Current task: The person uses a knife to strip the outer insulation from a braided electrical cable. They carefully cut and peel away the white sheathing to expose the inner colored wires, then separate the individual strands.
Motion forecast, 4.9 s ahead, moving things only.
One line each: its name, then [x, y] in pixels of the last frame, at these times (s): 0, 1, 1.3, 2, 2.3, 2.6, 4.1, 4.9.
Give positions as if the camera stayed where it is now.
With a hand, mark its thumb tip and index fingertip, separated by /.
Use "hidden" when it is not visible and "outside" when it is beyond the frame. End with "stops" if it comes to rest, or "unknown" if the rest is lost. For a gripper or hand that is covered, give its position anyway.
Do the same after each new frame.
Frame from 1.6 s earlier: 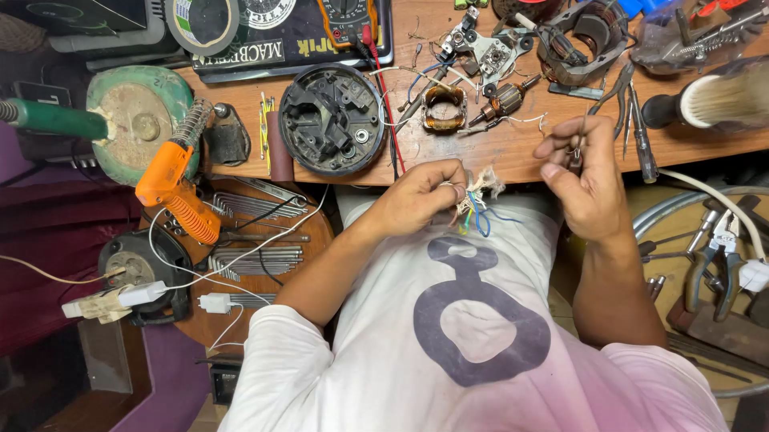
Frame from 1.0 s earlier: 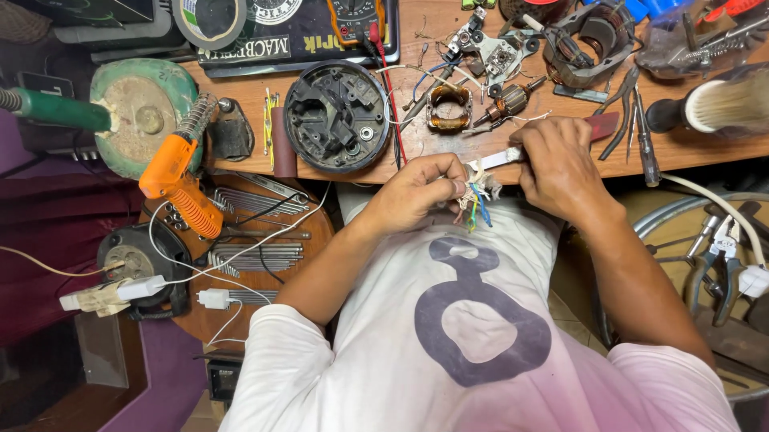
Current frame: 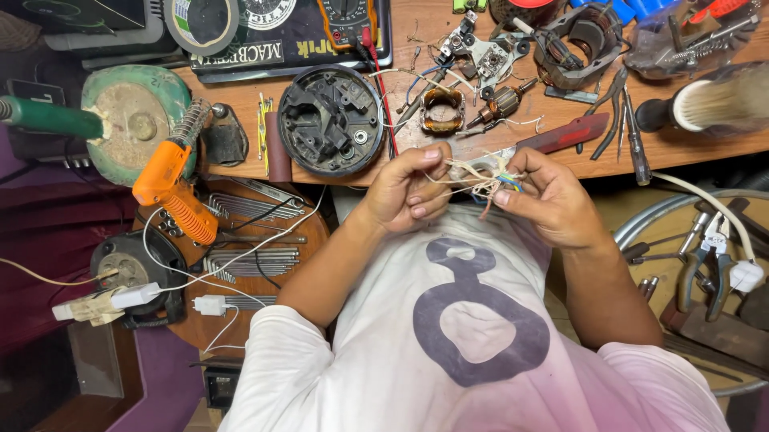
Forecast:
red-handled utility knife: [547, 142] [547, 142] [547, 142] [547, 142] [547, 142] [547, 142] [574, 140] [502, 200]
left hand: [434, 153]/[435, 171] [476, 151]/[491, 166] [486, 184]/[485, 175] [471, 178]/[491, 171] [477, 185]/[489, 176] [476, 192]/[495, 182] [476, 195]/[487, 179] [479, 190]/[484, 161]
right hand: [483, 202]/[494, 184] [483, 196]/[495, 192] [458, 228]/[458, 225] [483, 216]/[479, 205] [474, 241]/[470, 228] [493, 187]/[497, 179] [564, 152]/[579, 122] [500, 212]/[491, 165]

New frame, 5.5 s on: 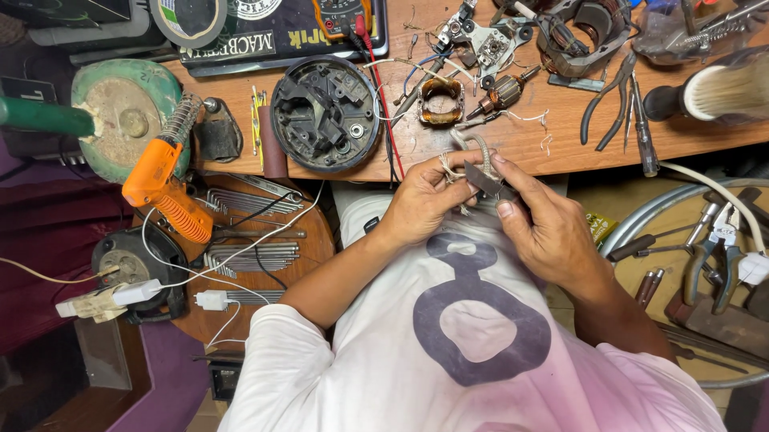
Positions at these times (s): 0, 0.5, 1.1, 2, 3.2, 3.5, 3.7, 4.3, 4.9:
red-handled utility knife: [507, 196] [510, 188] [520, 181] [505, 184] [500, 194] [506, 184] [512, 200] [505, 193] [510, 194]
left hand: [477, 187]/[484, 156] [484, 184]/[489, 155] [485, 184]/[490, 153] [486, 184]/[491, 166] [483, 185]/[494, 183] [480, 184]/[488, 178] [484, 190]/[494, 184] [480, 186]/[483, 202] [475, 184]/[491, 175]
right hand: [503, 204]/[491, 159] [505, 195]/[498, 155] [523, 185]/[514, 162] [506, 190]/[496, 164] [491, 193]/[485, 165] [509, 185]/[497, 163] [499, 203]/[499, 161] [493, 190]/[489, 163] [503, 198]/[495, 161]

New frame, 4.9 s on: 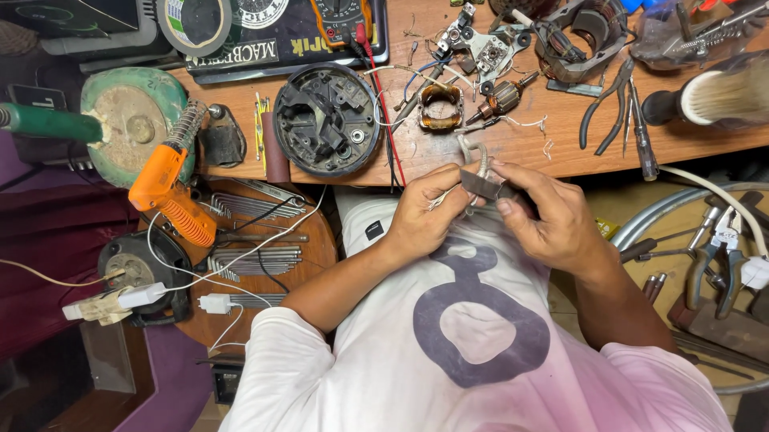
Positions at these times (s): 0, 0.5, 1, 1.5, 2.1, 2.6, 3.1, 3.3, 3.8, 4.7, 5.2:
left hand: [473, 187]/[489, 178] [475, 191]/[483, 208] [475, 188]/[488, 181] [477, 192]/[486, 193] [483, 193]/[488, 202] [479, 189]/[483, 199] [480, 191]/[486, 185] [481, 193]/[488, 182] [478, 195]/[481, 200] [467, 189]/[479, 192] [475, 194]/[485, 206]
right hand: [501, 201]/[493, 165] [498, 192]/[490, 162] [510, 182]/[495, 171] [496, 196]/[487, 165] [497, 199]/[491, 172] [492, 197]/[486, 173] [497, 189]/[490, 174] [507, 183]/[494, 179] [493, 196]/[486, 164] stops

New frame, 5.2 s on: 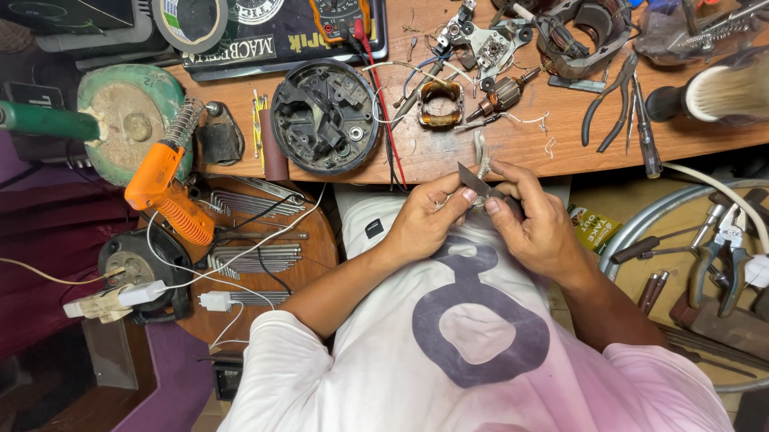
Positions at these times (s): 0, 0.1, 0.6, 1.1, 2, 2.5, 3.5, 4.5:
left hand: [475, 193]/[485, 205] [475, 191]/[487, 201] [475, 189]/[490, 192] [476, 190]/[489, 169] [475, 195]/[490, 170] [480, 190]/[488, 214] [474, 195]/[487, 208] [481, 198]/[495, 176]
right hand: [491, 198]/[488, 159] [489, 199]/[487, 162] [489, 196]/[487, 173] [502, 192]/[497, 161] [503, 183]/[492, 164] [495, 198]/[492, 168] stops

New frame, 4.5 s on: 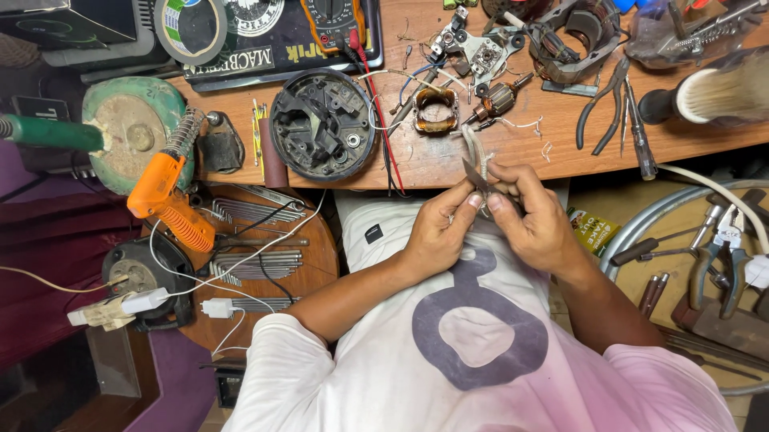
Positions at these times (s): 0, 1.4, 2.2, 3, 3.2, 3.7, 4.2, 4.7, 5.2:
red-handled utility knife: [494, 194] [491, 189] [484, 184] [564, 143] [561, 139] stops
white braided cable with colored wires: [478, 187] [477, 183] [471, 181] [463, 188] [468, 187] [481, 189] [476, 189] [467, 182] [474, 189]
left hand: [476, 199]/[489, 176] [471, 195]/[477, 166] [472, 196]/[484, 171] [451, 198]/[466, 156] [459, 196]/[471, 155] [481, 199]/[487, 190] [470, 184]/[480, 181] [452, 168]/[465, 175] [463, 183]/[473, 192]
right hand: [493, 197]/[487, 170] [495, 194]/[484, 166] [486, 191]/[480, 170] [520, 151]/[523, 141] [517, 145]/[520, 131] [493, 179]/[490, 186] [480, 183]/[481, 179] [501, 195]/[494, 197] [486, 180]/[484, 176]

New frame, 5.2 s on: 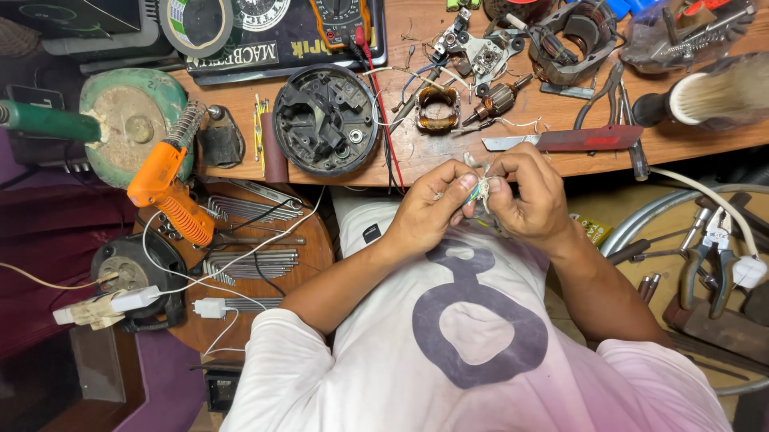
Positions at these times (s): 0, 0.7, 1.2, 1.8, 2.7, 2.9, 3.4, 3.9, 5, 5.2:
left hand: [470, 181]/[479, 190] [482, 195]/[483, 183] [484, 196]/[490, 186] [469, 180]/[476, 170] [482, 191]/[486, 184] [484, 193]/[486, 187] [480, 194]/[478, 187] [479, 197]/[479, 191] [475, 186]/[483, 184] [455, 167]/[465, 172]
right hand: [493, 179]/[491, 174] [490, 183]/[488, 178] [518, 166]/[513, 174] [499, 192]/[501, 187] [495, 177]/[495, 175] [510, 175]/[506, 175] [490, 181]/[499, 174] [512, 171]/[505, 176] [485, 191]/[496, 182] [506, 189]/[510, 192]

